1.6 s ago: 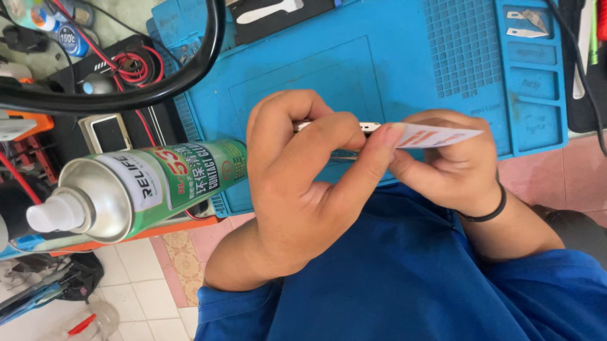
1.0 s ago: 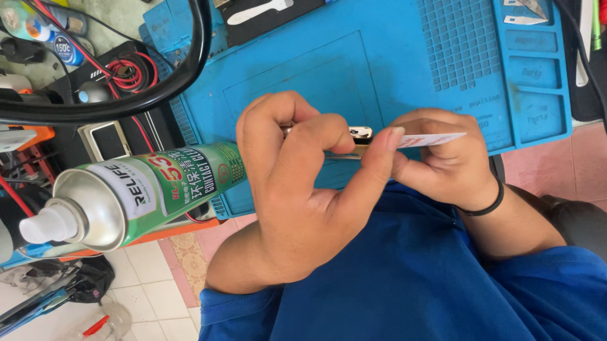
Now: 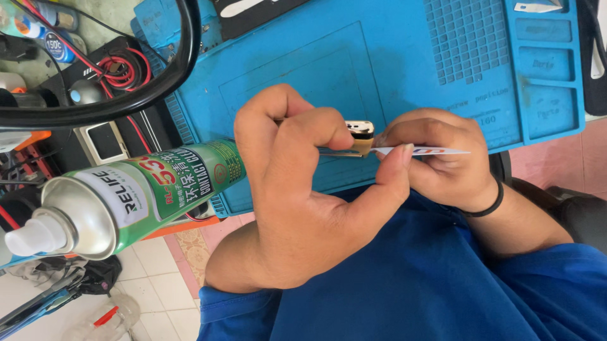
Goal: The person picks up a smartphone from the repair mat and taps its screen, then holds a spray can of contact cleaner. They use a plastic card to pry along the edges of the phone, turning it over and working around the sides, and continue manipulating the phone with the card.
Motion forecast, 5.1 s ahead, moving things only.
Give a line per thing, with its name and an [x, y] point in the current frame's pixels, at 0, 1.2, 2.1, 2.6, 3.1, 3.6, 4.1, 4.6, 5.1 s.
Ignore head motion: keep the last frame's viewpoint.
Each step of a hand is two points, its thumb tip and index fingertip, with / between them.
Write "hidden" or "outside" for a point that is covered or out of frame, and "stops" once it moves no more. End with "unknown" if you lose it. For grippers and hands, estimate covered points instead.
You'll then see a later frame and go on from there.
gold smartphone: [332, 133] [338, 141] [337, 149] [329, 159] [345, 124] [391, 106] [402, 99] [424, 101] [431, 104]
white plastic pry card: [422, 152] [419, 155] [415, 163] [411, 168] [552, 137] [570, 139] outside outside [604, 106]
left hand: [397, 150]/[344, 131] [391, 141]/[354, 140] [392, 147]/[352, 150] [382, 158]/[344, 167] [404, 121]/[358, 137] [452, 131]/[378, 78] [437, 107]/[469, 58] [414, 119]/[390, 83] [412, 119]/[401, 91]
right hand: [383, 153]/[391, 140] [382, 160]/[396, 148] [386, 161]/[402, 158] [389, 170]/[399, 159] [471, 137]/[491, 120] [444, 118]/[484, 104] [519, 101]/[561, 86] [532, 108]/[562, 97] [539, 108]/[563, 102]

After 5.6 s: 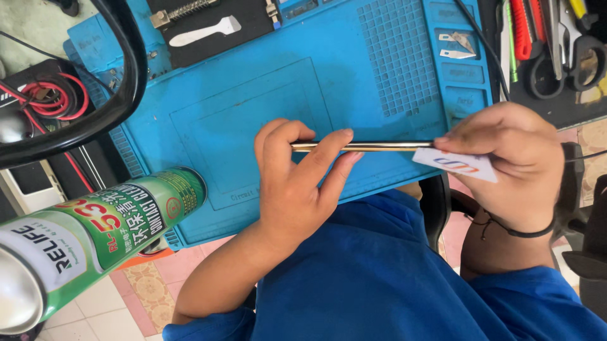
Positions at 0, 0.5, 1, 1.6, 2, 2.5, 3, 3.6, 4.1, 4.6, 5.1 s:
gold smartphone: [365, 147] [361, 154] [354, 151] [347, 148] [350, 147] [346, 143] [343, 142] [344, 136] [341, 136] [341, 135] [339, 131]
white plastic pry card: [457, 164] [422, 170] [378, 172] [382, 155] [354, 147] [335, 141] [323, 140] [321, 136] [313, 135] [310, 133] [325, 109]
left hand: [355, 155]/[345, 134] [358, 163]/[337, 144] [353, 168]/[342, 142] [368, 162]/[295, 109] [369, 159]/[304, 112] [366, 155]/[298, 100] [365, 153]/[281, 94] [364, 148]/[291, 93] [364, 148]/[286, 90] [364, 147]/[283, 88] [361, 139]/[292, 88]
right hand: [436, 163]/[450, 140] [438, 171]/[446, 149] [402, 169]/[412, 156] [391, 160]/[397, 146] [370, 154]/[377, 145] [350, 146]/[359, 140] [339, 145]/[345, 136] [335, 140]/[343, 133] [327, 136]/[334, 132] [323, 135]/[330, 128] [345, 140]/[349, 103]

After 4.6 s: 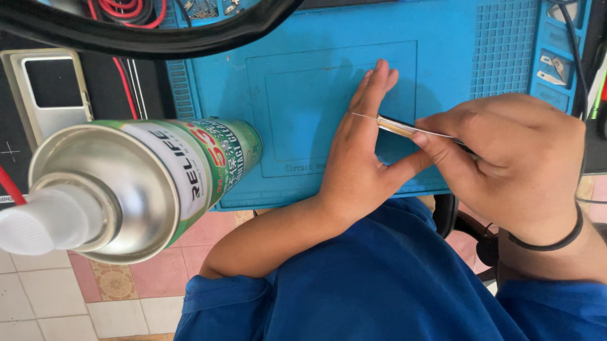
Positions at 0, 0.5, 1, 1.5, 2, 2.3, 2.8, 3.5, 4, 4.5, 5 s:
gold smartphone: [421, 135] [420, 131] [452, 122] [432, 150] [424, 154] [415, 158] [410, 98] [400, 98] [397, 100] [397, 98] [398, 94]
white plastic pry card: [403, 126] [421, 105] [454, 37] [442, 59] [442, 64] [441, 67] [486, 34] [450, 42] [451, 45] [455, 43] [467, 53]
left hand: [435, 153]/[378, 71] [439, 144]/[385, 74] [413, 144]/[391, 79] [389, 182]/[403, 136] [379, 185]/[397, 141] [384, 185]/[394, 143] [424, 138]/[353, 49] [421, 160]/[382, 55] [414, 161]/[380, 57] [412, 161]/[377, 60] [422, 143]/[382, 54]
right hand: [417, 131]/[430, 126] [433, 142]/[451, 105] [475, 133]/[480, 100] [500, 169]/[456, 124] [501, 191]/[456, 138] [481, 193]/[447, 141] [454, 176]/[459, 113] [425, 172]/[441, 122] [422, 176]/[437, 125] [422, 175]/[437, 123] [422, 169]/[441, 124]

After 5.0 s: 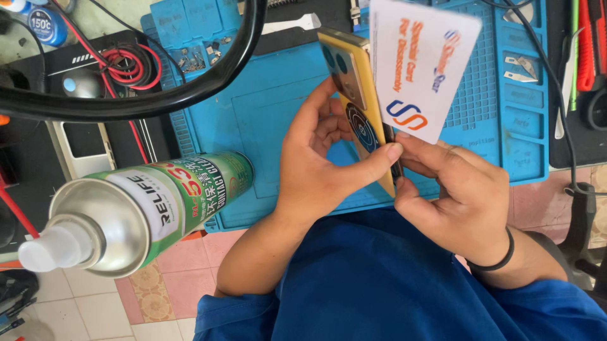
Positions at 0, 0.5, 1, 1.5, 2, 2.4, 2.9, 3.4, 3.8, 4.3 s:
gold smartphone: [365, 112] [365, 107] [380, 109] [385, 116] [392, 118] [393, 121] [385, 125] [383, 120] [406, 127] [417, 112]
white plastic pry card: [420, 68] [426, 75] [496, 116] [490, 138] [497, 139] [493, 152] [484, 158] [495, 137] [482, 163] [452, 168]
left hand: [392, 154]/[346, 79] [391, 153]/[344, 80] [399, 154]/[338, 79] [398, 157]/[339, 87] [403, 156]/[343, 77] [402, 160]/[349, 76] [398, 164]/[344, 84] [397, 161]/[337, 71] [388, 173]/[401, 79] [379, 144]/[402, 82]
right hand: [403, 177]/[408, 135] [402, 178]/[406, 136] [434, 142]/[447, 124] [430, 141]/[466, 139] [455, 140]/[485, 143] [455, 143]/[484, 143] [441, 143]/[473, 143] [440, 162]/[477, 123] [507, 182]/[482, 112] [462, 116]/[447, 82]

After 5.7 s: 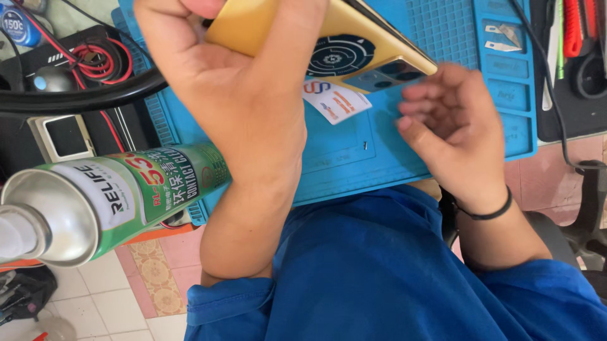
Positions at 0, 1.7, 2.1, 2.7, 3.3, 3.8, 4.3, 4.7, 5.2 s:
gold smartphone: [322, 38] [293, 90] [307, 115] [303, 84] [309, 95] [352, 119] [365, 151] [356, 160] [357, 159]
white plastic pry card: [334, 100] hidden hidden [341, 124] [502, 100] [481, 145] [468, 174] [450, 185] [445, 187]
left hand: [291, 14]/[224, 42] [371, 100]/[257, 96] [217, 85]/[166, 92] [187, 36]/[172, 52] [311, 83]/[223, 84] [419, 128]/[352, 110] [399, 191]/[354, 167] [386, 203]/[332, 187] [392, 207]/[347, 186]
right hand: [398, 115]/[427, 64] [461, 4]/[468, 2] [350, 162]/[356, 116] [353, 130]/[358, 114] [476, 113]/[493, 100] [419, 149]/[430, 133] [402, 174]/[417, 158] [395, 204]/[400, 169] [394, 203]/[396, 170]

